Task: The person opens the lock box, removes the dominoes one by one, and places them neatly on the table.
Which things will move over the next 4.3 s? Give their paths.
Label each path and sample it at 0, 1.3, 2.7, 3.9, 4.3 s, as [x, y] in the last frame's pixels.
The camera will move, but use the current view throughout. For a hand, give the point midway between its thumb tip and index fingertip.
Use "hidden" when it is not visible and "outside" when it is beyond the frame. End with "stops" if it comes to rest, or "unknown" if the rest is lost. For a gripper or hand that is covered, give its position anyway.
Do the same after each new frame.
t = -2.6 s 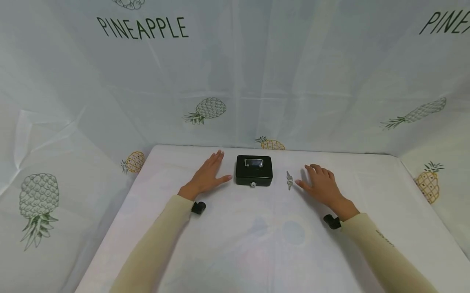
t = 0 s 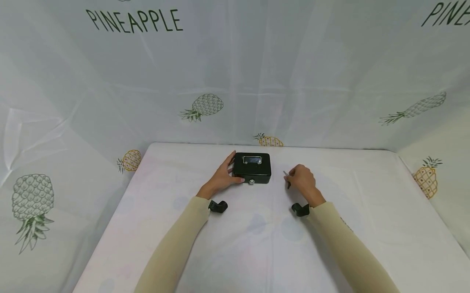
small silver keys on a ring: [287, 177] [275, 188] [253, 185] stops
right hand: [291, 179] [280, 186] [257, 188] [253, 189] [252, 188]

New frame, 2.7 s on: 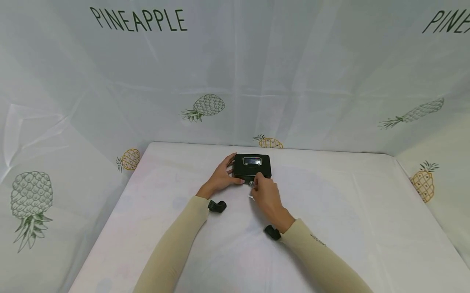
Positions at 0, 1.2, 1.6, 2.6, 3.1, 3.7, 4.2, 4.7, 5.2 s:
right hand: [257, 189] [253, 190] [252, 189] [253, 192] [258, 188] [269, 170] stops

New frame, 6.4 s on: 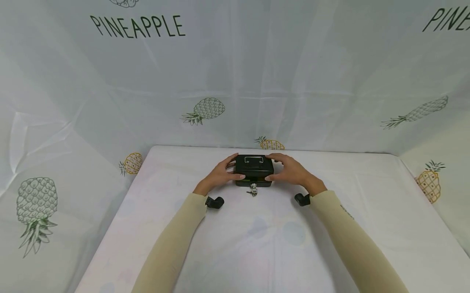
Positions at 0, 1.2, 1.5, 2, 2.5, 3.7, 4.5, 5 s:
left hand: [242, 165] [241, 160] [240, 158] [240, 157] [239, 157] [238, 155] [236, 153] [234, 152]
right hand: [268, 168] [268, 162] [269, 160] [269, 158] [270, 157] [275, 154] [274, 151] [276, 150]

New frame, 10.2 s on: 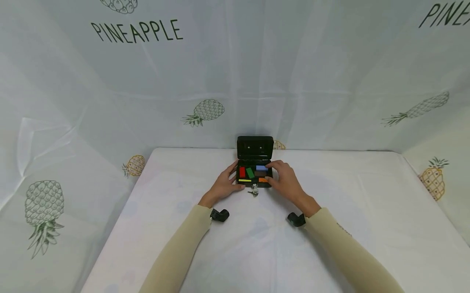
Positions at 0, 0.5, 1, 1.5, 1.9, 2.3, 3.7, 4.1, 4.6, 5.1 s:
orange domino: [264, 180] [264, 180] [264, 180] [264, 180] [264, 180] [264, 180] [263, 179] [263, 180] [263, 174] [278, 168]
right hand: [268, 174] [265, 176] [264, 179] [265, 181] [265, 181] [265, 182] [266, 182] [264, 183] [264, 177] [281, 170]

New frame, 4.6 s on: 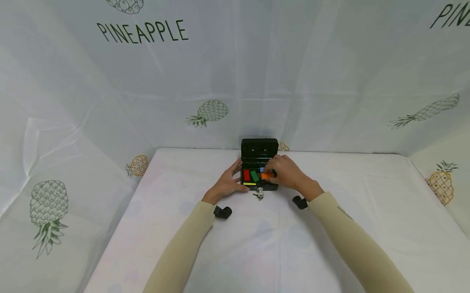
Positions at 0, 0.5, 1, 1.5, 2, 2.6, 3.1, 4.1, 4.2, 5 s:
orange domino: [267, 176] [283, 170] [296, 170] [300, 170] [299, 169] [297, 169] [297, 169] [297, 170] [297, 170] hidden
right hand: [268, 179] [285, 173] [299, 172] [302, 172] [303, 172] [301, 171] [300, 171] [299, 172] [299, 172] [295, 169]

